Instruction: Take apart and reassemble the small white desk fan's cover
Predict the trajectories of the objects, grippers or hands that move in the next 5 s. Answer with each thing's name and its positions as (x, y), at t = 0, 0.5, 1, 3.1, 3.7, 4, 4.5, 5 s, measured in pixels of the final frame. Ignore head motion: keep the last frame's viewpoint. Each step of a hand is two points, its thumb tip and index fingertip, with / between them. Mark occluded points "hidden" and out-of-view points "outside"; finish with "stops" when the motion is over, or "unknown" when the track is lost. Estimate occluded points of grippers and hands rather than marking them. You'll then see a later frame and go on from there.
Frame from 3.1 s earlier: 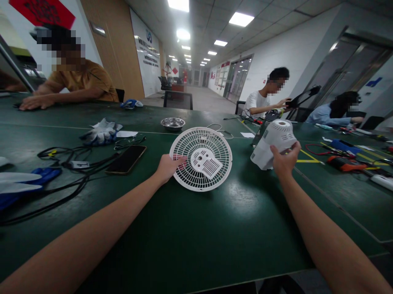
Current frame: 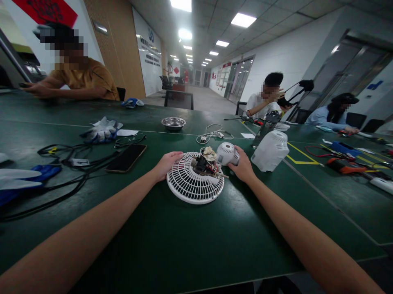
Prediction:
round white fan grille with motor: (196, 177) (196, 176) (195, 178) (194, 189) (200, 181) stops
small white vented motor cover: (228, 154) (230, 151) (212, 155) (208, 164) (206, 163) (207, 164) (207, 164) (210, 164)
right hand: (230, 164)/(234, 146) (240, 151)/(231, 154) (217, 168)/(226, 150) (209, 180)/(215, 155) (214, 182)/(217, 151) (215, 183)/(216, 151) (214, 185)/(214, 152) (214, 184)/(219, 149)

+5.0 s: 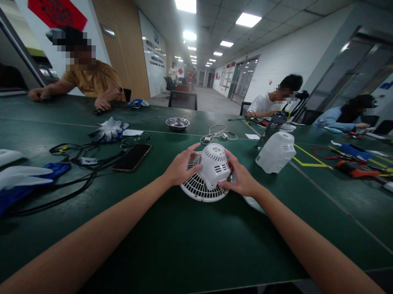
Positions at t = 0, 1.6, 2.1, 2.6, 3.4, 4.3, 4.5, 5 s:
round white fan grille with motor: (204, 180) (214, 160) (212, 163) stops
small white vented motor cover: (214, 165) (221, 162) (220, 164) (241, 151) (248, 156) (248, 156) (248, 156) hidden
large white plastic fan housing: (276, 152) (276, 152) (276, 152) (276, 152) (277, 150) (285, 139) (278, 135) (264, 142)
left hand: (201, 165)/(198, 145) (196, 159)/(197, 158) (196, 162)/(196, 159) stops
right hand: (218, 185)/(223, 149) (231, 163)/(221, 163) (227, 163)/(221, 163) (237, 159)/(249, 145) (260, 153)/(269, 142) (268, 150)/(290, 148) (260, 147)/(283, 144) (254, 151)/(273, 147)

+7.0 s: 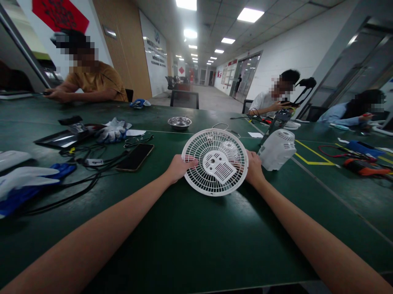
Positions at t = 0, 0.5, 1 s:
small white vented motor cover: (232, 152) (229, 154) (225, 157)
left hand: (198, 162)/(198, 161) (198, 161)/(197, 159) (187, 147)/(192, 153)
right hand: (235, 160)/(241, 152) (229, 161)/(219, 169) (236, 157)/(232, 154)

